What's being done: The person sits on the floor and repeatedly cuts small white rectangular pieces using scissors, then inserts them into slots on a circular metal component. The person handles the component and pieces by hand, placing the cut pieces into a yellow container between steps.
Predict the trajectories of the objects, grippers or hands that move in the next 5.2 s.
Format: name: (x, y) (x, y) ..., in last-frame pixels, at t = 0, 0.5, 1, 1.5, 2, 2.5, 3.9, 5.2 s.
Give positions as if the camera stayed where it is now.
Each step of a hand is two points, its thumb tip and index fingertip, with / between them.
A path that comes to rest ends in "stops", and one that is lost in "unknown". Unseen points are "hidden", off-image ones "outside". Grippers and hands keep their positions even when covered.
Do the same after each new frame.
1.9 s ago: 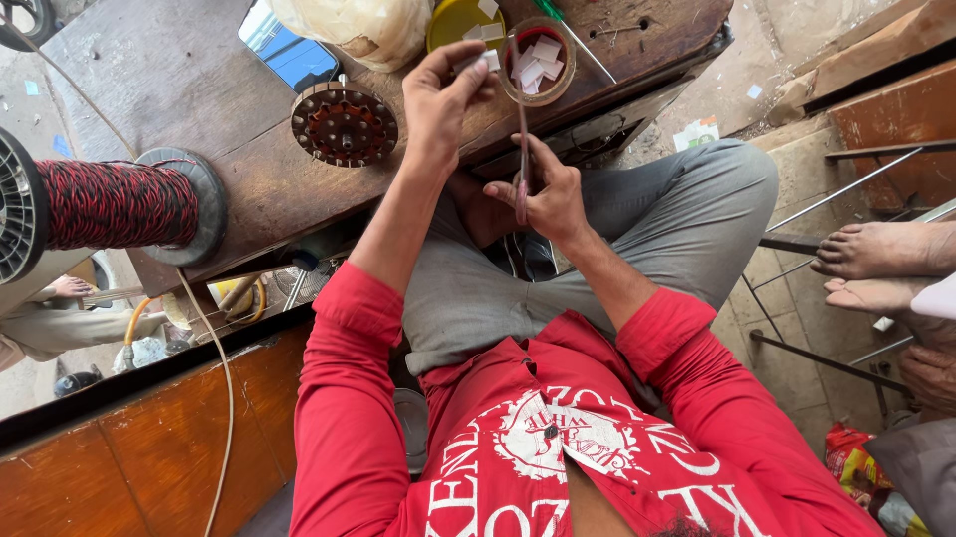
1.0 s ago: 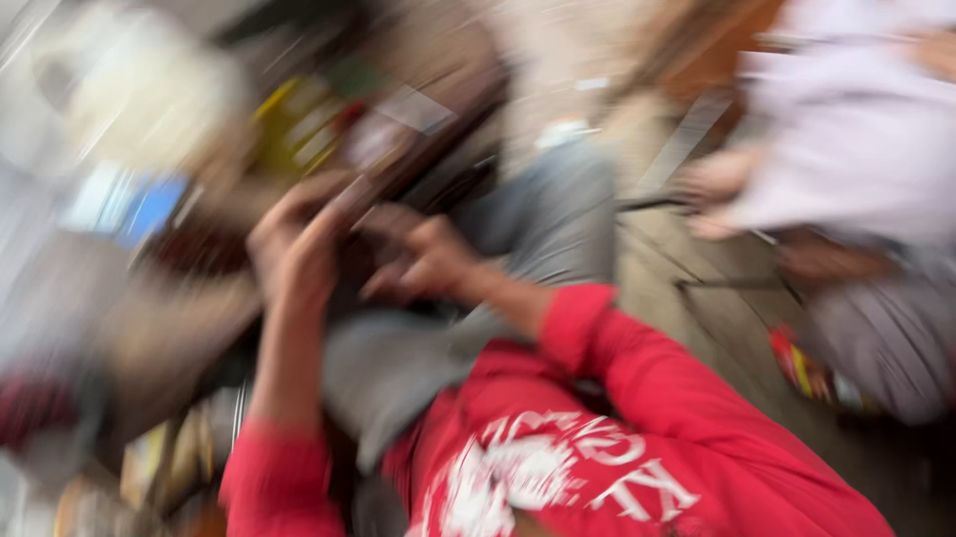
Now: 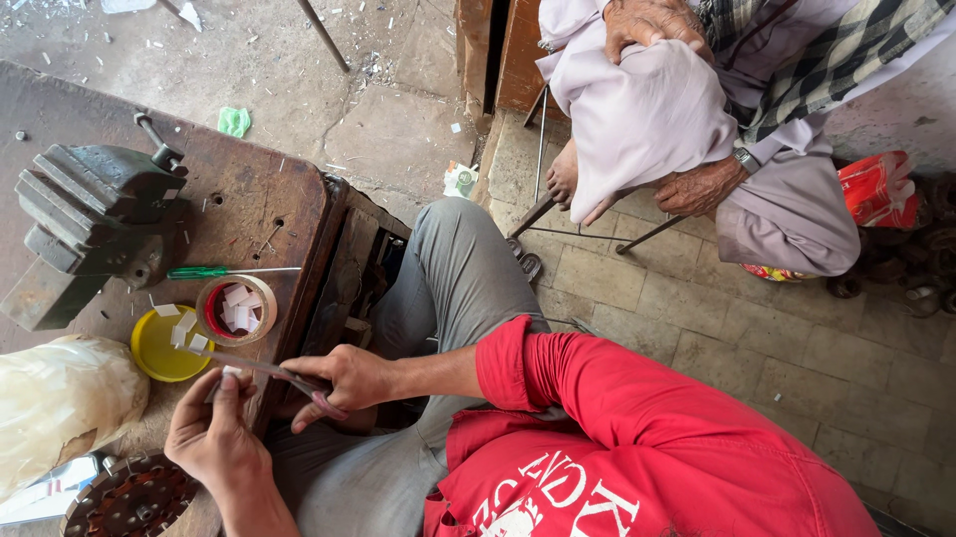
scissors with pink handles: (278, 373) (276, 358) (277, 362) (278, 358) (274, 356) (282, 352) hidden (292, 392)
small white insulation piece: (232, 373) (183, 337) (184, 341) hidden hidden hidden hidden hidden
left hand: (225, 376)/(218, 370) (184, 345)/(170, 340) (182, 346)/(172, 341) (172, 355)/(167, 348) (262, 387)/(255, 377) (320, 380)/(332, 378) (305, 348)/(296, 334) (267, 400)/(259, 392)
right hand: (305, 432)/(281, 371) (299, 424)/(282, 359) (301, 426)/(286, 359) (300, 422)/(285, 356) (295, 417)/(279, 354) (297, 412)/(283, 350) (303, 342)/(272, 309) (325, 440)/(289, 392)

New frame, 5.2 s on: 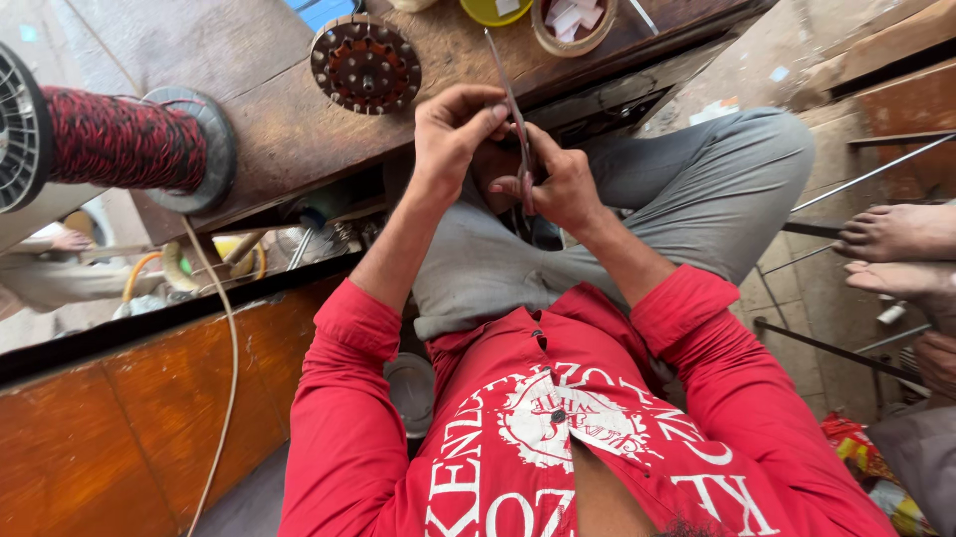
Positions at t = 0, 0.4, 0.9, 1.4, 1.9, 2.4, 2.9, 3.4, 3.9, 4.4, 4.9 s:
scissors with pink handles: (520, 127) (695, 4) outside stops
round slotted metal stator: (366, 66) (366, 66) (366, 66) (366, 66) (366, 66) (366, 66) (366, 66) (366, 66) (366, 66) (366, 66) (400, 71)
small white insulation piece: hidden (536, 175) (562, 178) (568, 183) (563, 182) (565, 182) (564, 177) (568, 170) (535, 155) (519, 156) (498, 156)
left hand: (499, 108)/(501, 95) (538, 178)/(540, 162) (564, 180)/(567, 169) (569, 185)/(571, 176) (564, 183)/(566, 172) (566, 185)/(568, 173) (564, 181)/(566, 172) (565, 176)/(568, 166) (534, 163)/(528, 148) (508, 178)/(503, 158) (493, 169)/(490, 155)
right hand: (490, 189)/(510, 123) (678, 73)/outside (775, 71)/outside (790, 211)/(841, 150) (805, 231)/(857, 169) (805, 87)/(863, 4) (598, 128)/(601, 80) (610, 103)/(609, 61) (569, 119)/(561, 96) (524, 164)/(520, 155) (497, 160)/(503, 158)

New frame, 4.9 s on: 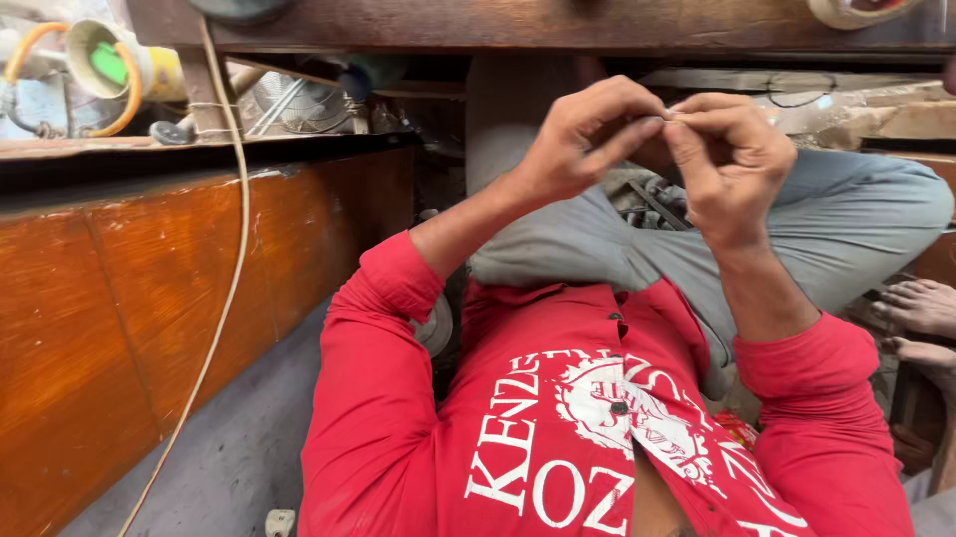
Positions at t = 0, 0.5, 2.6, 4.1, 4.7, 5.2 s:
small white insulation piece: (668, 113) (688, 50) hidden hidden hidden hidden
left hand: (658, 127)/(664, 109) outside outside outside outside outside
right hand: (659, 117)/(668, 117) (686, 69)/(694, 63) outside unknown

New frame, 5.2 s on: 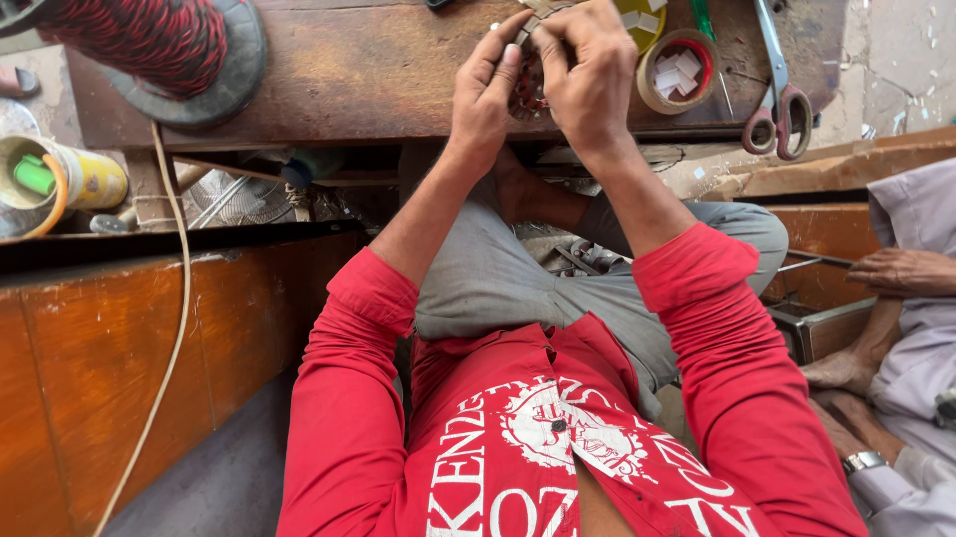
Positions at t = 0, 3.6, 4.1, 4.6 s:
round slotted metal stator: (532, 63) hidden hidden (569, 66)

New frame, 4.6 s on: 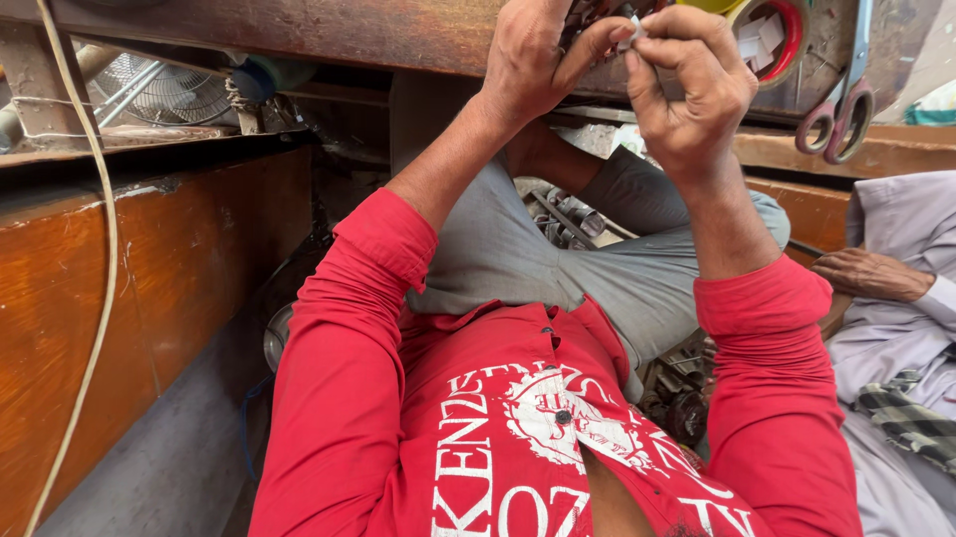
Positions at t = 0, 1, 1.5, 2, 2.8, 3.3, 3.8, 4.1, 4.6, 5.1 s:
round slotted metal stator: (600, 18) (608, 1) (662, 44) (626, 1) (602, 7) (615, 6) outside outside outside outside
small white insulation piece: (630, 31) outside hidden hidden hidden hidden hidden hidden hidden hidden
small white insulation piece: hidden hidden hidden hidden outside outside (609, 38) (604, 9) (600, 0) outside
left hand: (622, 27)/outside outside (612, 72)/(634, 19) (586, 14)/outside outside (572, 6)/outside (602, 19)/outside (577, 5)/outside (566, 0)/outside (567, 5)/outside
right hand: (632, 51)/(639, 44) outside (650, 43)/outside outside outside outside (609, 54)/(620, 43) (607, 22)/(616, 19) outside (596, 12)/outside

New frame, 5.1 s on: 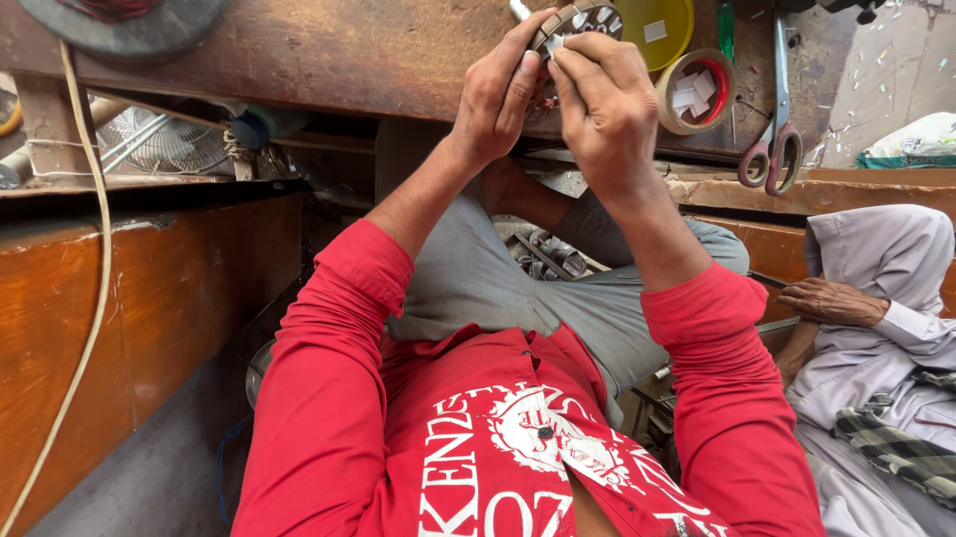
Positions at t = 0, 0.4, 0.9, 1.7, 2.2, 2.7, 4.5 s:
round slotted metal stator: (571, 39) (574, 37) (597, 121) (598, 129) (586, 130) (586, 136) (571, 141)
small white insulation piece: (554, 46) hidden hidden (595, 128) hidden hidden hidden
left hand: (531, 57)/(542, 10) (525, 55)/(537, 9) (577, 140)/(583, 66) (571, 156)/(590, 85) (569, 124)/(583, 107) (575, 132)/(571, 126) (564, 150)/(564, 131)
right hand: (555, 64)/(560, 47) (545, 60)/(550, 50) (598, 127)/(617, 81) (593, 137)/(616, 116) (590, 136)/(602, 112) (581, 143)/(597, 122) (581, 150)/(594, 133)

